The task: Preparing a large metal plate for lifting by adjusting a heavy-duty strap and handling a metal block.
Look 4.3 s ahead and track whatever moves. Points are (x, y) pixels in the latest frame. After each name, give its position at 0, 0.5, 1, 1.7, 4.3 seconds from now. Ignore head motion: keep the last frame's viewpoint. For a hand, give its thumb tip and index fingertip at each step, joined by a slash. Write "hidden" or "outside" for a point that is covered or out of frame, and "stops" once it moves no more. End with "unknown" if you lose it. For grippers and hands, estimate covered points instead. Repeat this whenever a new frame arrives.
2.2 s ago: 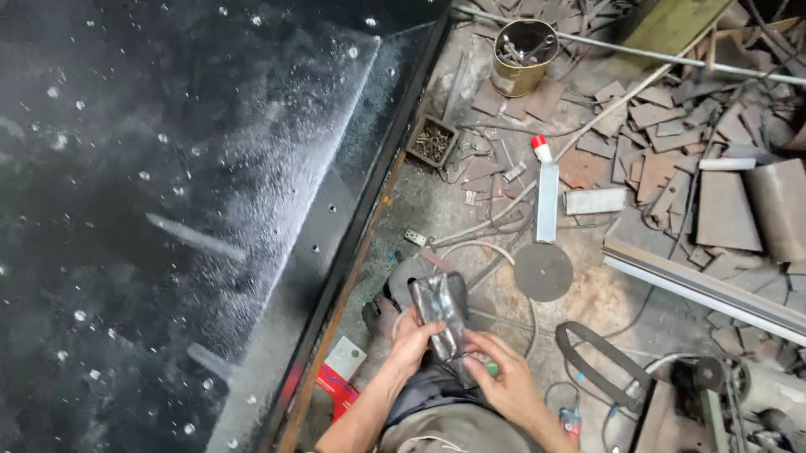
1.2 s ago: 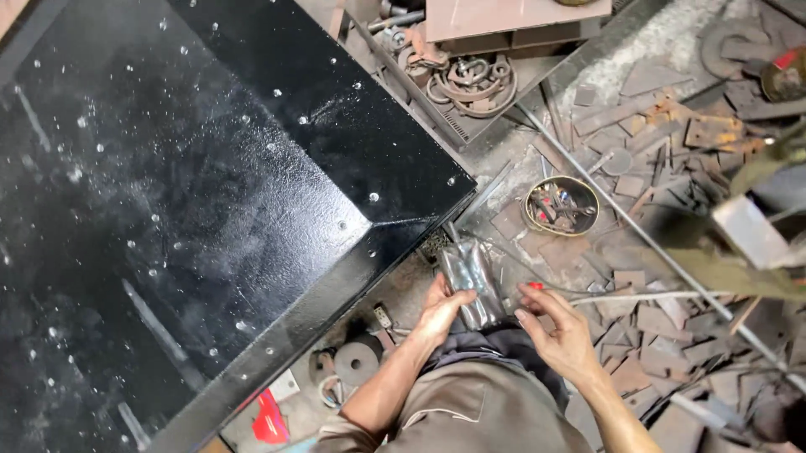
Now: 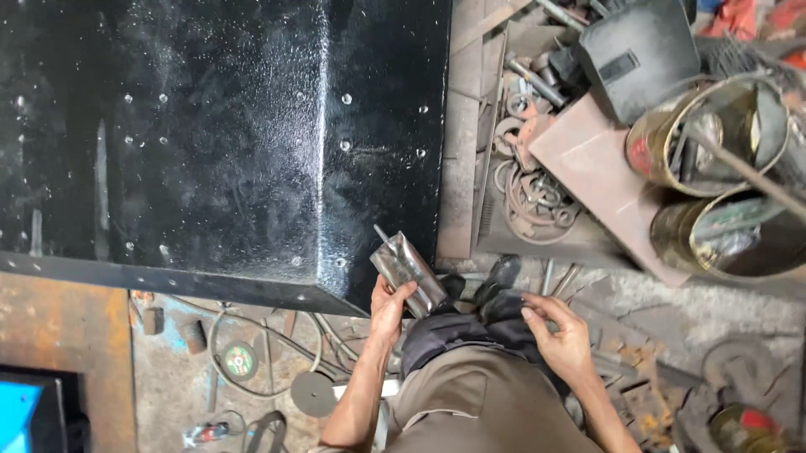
plastic-wrapped block-shaped remote with antenna: (409, 274) (485, 249) (423, 129) (349, 38) outside
left hand: (412, 286)/(405, 272) (493, 260)/(480, 239) (429, 133)/(418, 125) (355, 41)/(339, 39) outside
right hand: (526, 314)/(527, 298) (635, 272)/(636, 255) (534, 149)/(530, 134) outside outside

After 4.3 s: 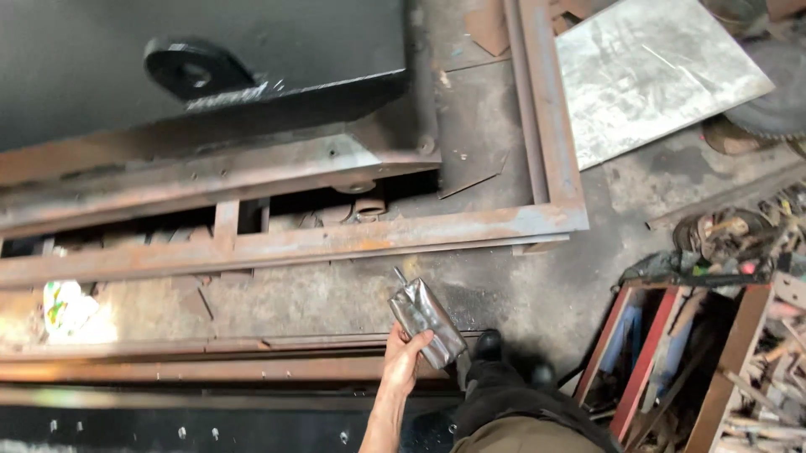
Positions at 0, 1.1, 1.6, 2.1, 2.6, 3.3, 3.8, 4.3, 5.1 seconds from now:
plastic-wrapped block-shaped remote with antenna: (427, 323) outside outside outside outside outside outside outside outside
left hand: (430, 332)/(423, 317) outside outside outside outside outside outside outside outside
right hand: (605, 437)/(610, 429) (594, 127)/(594, 125) unknown

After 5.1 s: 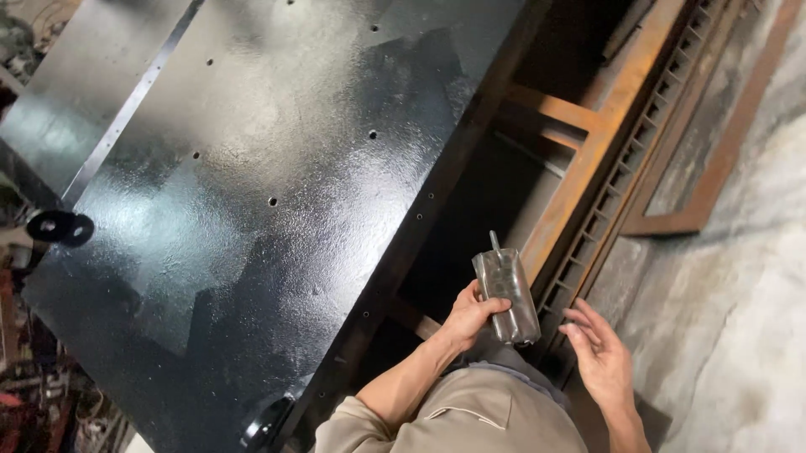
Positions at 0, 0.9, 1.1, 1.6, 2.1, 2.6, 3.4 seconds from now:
plastic-wrapped block-shaped remote with antenna: (506, 296) outside outside outside outside (463, 14) outside
left hand: (505, 305)/(502, 285) (626, 9)/(608, 7) outside outside (496, 9)/(481, 19) (469, 46)/(457, 57) (451, 14)/(442, 32)
right hand: (570, 327)/(578, 301) (666, 11)/(658, 3) outside outside outside outside outside

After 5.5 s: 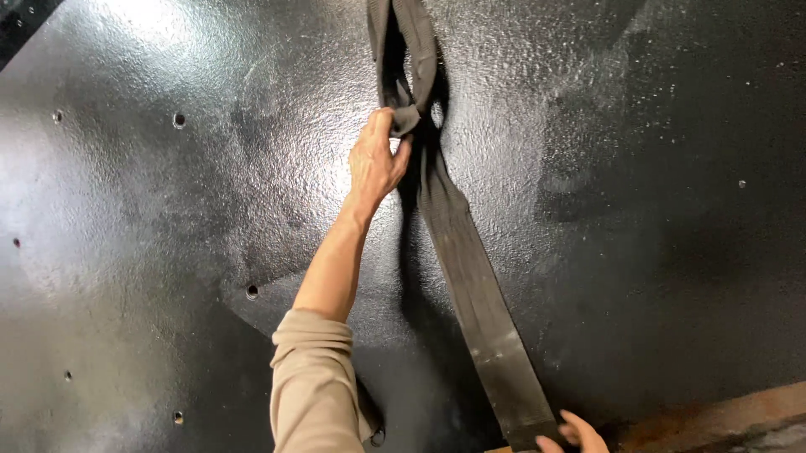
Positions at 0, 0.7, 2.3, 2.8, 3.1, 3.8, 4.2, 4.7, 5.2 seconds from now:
dark grey lifting strap: (451, 226) (455, 243) (462, 249) (451, 247) (426, 240) hidden hidden hidden hidden
left hand: (407, 146)/(394, 114) (399, 151)/(392, 138) unknown

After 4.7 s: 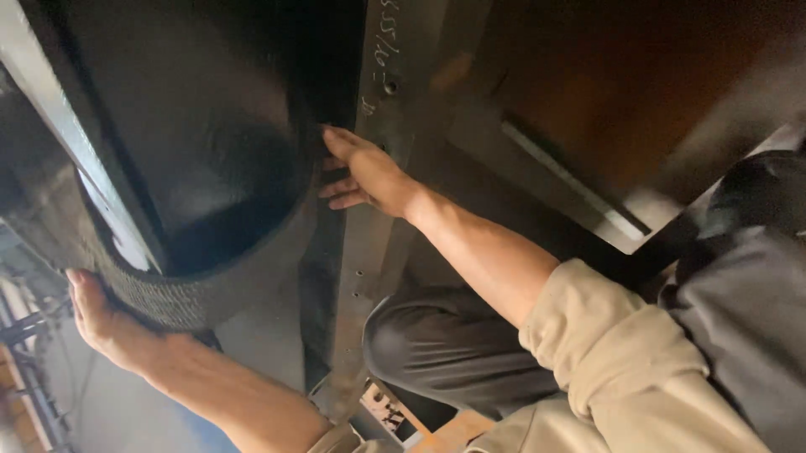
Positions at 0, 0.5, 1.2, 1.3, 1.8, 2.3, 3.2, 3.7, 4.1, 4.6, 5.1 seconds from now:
dark grey lifting strap: (157, 297) (164, 315) outside outside outside (3, 316) (29, 302) (30, 276) outside outside outside
left hand: (73, 277)/(88, 259) (76, 295)/(86, 284) outside outside outside outside outside outside outside outside outside
right hand: (333, 134)/(329, 130) (339, 107)/(325, 94) (251, 163)/(254, 178) (235, 190)/(248, 198) (183, 297)/(176, 292) (183, 308)/(178, 299) (175, 329)/(168, 330) (167, 305)/(185, 295) (64, 373)/(84, 333) outside outside

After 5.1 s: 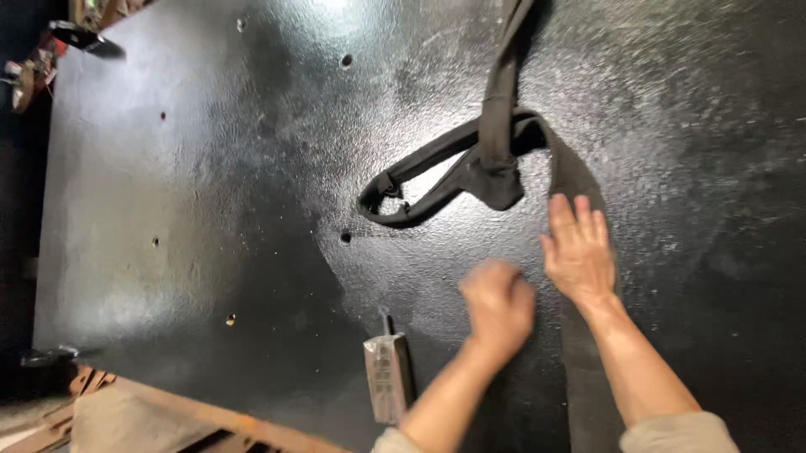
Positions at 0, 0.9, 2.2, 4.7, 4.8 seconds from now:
plastic-wrapped block-shaped remote with antenna: (389, 377) (389, 377) hidden (475, 335) (478, 341)
dark grey lifting strap: (567, 170) (617, 150) (541, 124) (552, 308) (539, 331)
left hand: (521, 277)/(511, 259) (661, 315)/(637, 327) (526, 126)/(502, 66) (483, 339)/(464, 339) (482, 338)/(463, 337)
right hand: (538, 234)/(548, 198) (612, 225)/(657, 184) (557, 114)/(549, 81) (537, 235)/(537, 229) (522, 271)/(528, 261)

